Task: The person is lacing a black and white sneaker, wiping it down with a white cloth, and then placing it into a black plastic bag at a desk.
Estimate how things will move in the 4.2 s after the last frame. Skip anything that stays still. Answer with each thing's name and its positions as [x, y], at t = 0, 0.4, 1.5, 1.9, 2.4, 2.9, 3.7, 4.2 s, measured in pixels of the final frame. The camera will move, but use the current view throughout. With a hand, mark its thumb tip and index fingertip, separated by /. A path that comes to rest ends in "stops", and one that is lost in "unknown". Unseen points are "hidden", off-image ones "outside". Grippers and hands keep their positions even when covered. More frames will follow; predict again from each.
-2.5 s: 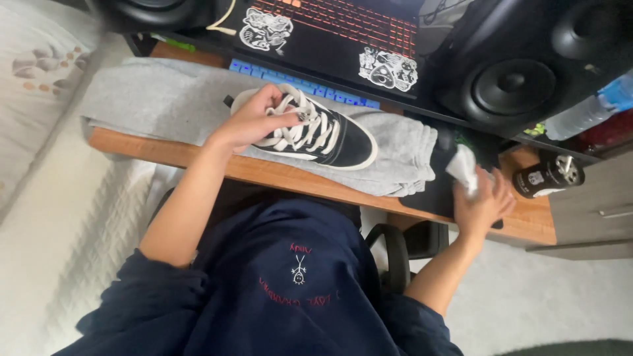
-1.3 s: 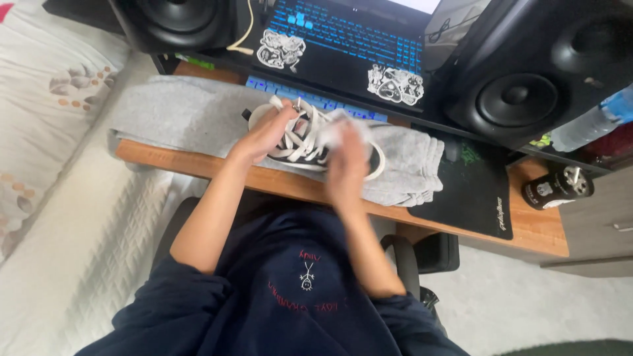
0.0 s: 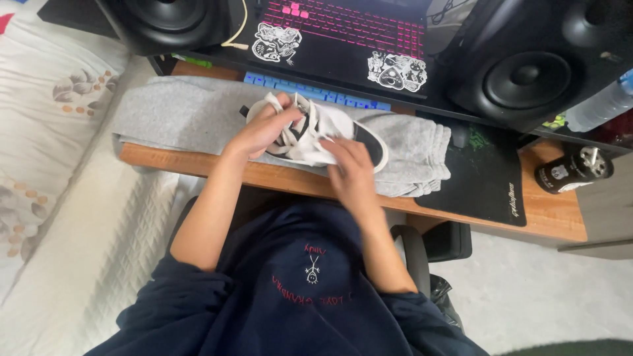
black sneaker with white laces: [312, 135] [315, 134] [313, 134] [313, 133] [312, 131] [328, 135] [334, 131] [327, 132]
white wiping cloth: [324, 138] [362, 140] [365, 126] [349, 164] [356, 155] [370, 152] [293, 149] [385, 123]
left hand: [307, 118]/[301, 121] [310, 122]/[298, 115] [315, 118]/[295, 100] [306, 110]/[294, 108] [268, 136]/[266, 100] [312, 144]/[280, 126] [279, 123]/[280, 134] [271, 120]/[271, 139]
right hand: [333, 161]/[322, 144] [363, 156]/[364, 134] [357, 144]/[354, 133] [358, 167]/[351, 161] [354, 163]/[352, 146] [365, 158]/[366, 139] [296, 183]/[284, 163] [370, 162]/[365, 132]

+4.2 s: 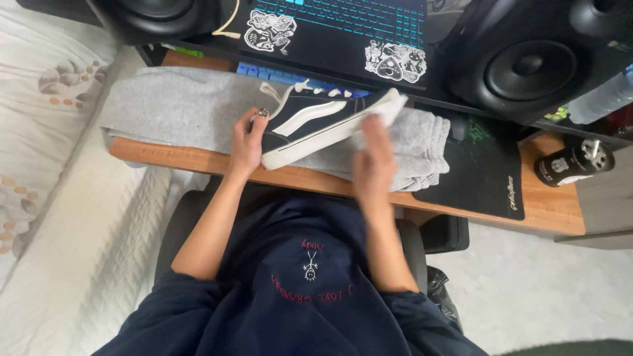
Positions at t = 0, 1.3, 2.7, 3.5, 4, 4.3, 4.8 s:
black sneaker with white laces: [324, 123] [329, 127] [301, 165] [284, 123] [286, 120] [299, 123] [317, 123]
white wiping cloth: [384, 114] [396, 124] [324, 219] [360, 155] [372, 111] [342, 134] [285, 139]
left hand: [266, 111]/[266, 130] [280, 128]/[273, 131] [300, 181]/[292, 186] [366, 118]/[349, 105] [341, 125]/[345, 102] [269, 170]/[253, 109] [283, 168]/[266, 117]
right hand: [368, 154]/[363, 123] [407, 134]/[406, 105] [315, 248]/[319, 234] [360, 173]/[372, 150] [367, 121]/[379, 99] [328, 149]/[332, 129] [281, 168]/[272, 155]

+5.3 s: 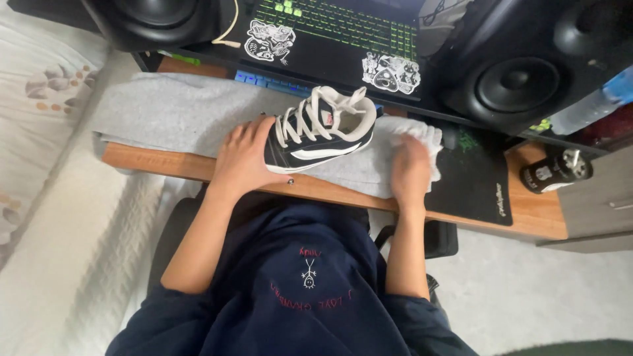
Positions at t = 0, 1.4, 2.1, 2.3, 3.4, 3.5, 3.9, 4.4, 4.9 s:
black sneaker with white laces: [316, 133] [370, 141] [435, 252] [425, 245] [462, 308] [467, 311] [497, 343] [465, 337] [483, 353]
white wiping cloth: [408, 133] [416, 149] stops
black plastic bag: [434, 292] [425, 314] [418, 319] [429, 321] outside outside [585, 348] outside outside
left hand: [290, 183]/[273, 119] [343, 193]/[351, 156] [423, 253]/[419, 222] [412, 233]/[404, 225] [426, 307]/[448, 272] [425, 314]/[453, 276] [462, 347]/[450, 318] [482, 318]/[459, 327] [475, 340]/[481, 340]
right hand: [402, 151]/[403, 138] [445, 335]/[451, 341] [360, 308]/[369, 311] [394, 313]/[397, 324] [568, 348]/[579, 335] outside/[602, 343] outside outside/[593, 339] outside

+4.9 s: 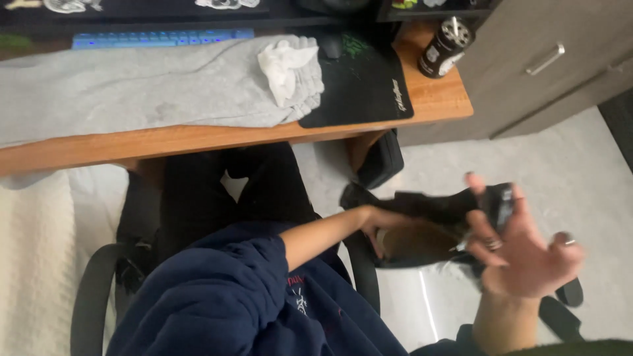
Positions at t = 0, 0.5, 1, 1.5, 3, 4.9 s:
black sneaker with white laces: [417, 242] [431, 221] [400, 226] [391, 227] hidden hidden
black plastic bag: [425, 222] [448, 224] [411, 232] [407, 231] [338, 155] hidden
left hand: [406, 233]/[418, 233] [355, 195]/[355, 192] [360, 203]/[361, 199] [350, 201]/[362, 194] [189, 190]/[170, 171] [154, 272]/[128, 274]
right hand: [557, 244]/[509, 199] [586, 235]/[575, 222] [469, 239]/[475, 238] [454, 249]/[462, 241] [252, 157]/[246, 154] unknown

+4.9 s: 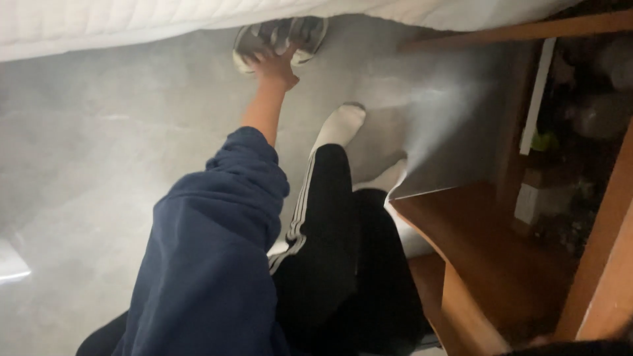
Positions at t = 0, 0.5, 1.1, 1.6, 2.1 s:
black and cream sneaker with dark laces: [254, 42] [259, 50] [252, 92] [240, 103] outside
black and cream sneaker with dark laces: [305, 38] [292, 74] [282, 116] [313, 171] outside
left hand: [299, 79]/[297, 41] [261, 113]/[263, 86] [267, 146]/[260, 128] [225, 230]/[204, 197] [489, 167]/[528, 106]

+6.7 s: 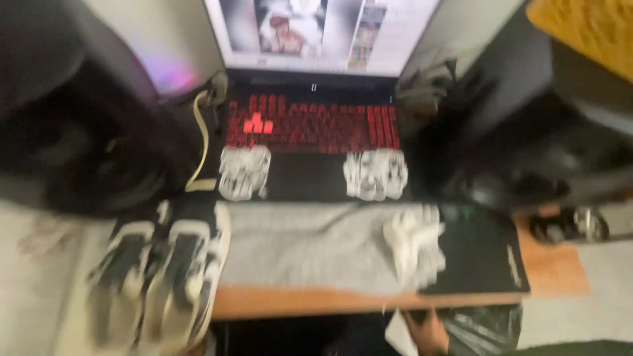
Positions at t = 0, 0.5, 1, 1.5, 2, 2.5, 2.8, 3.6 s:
black and cream sneaker with dark laces: [186, 282] [186, 282] [186, 282] [186, 282] [192, 261] [193, 266] [195, 265] [264, 285]
right hand: [402, 309]/[431, 296] [349, 331]/[353, 332] [245, 164]/[257, 160] [292, 252]/[293, 248] [340, 267]/[342, 267] [341, 270]/[343, 269] [341, 270]/[343, 268] [300, 311]/[343, 263]

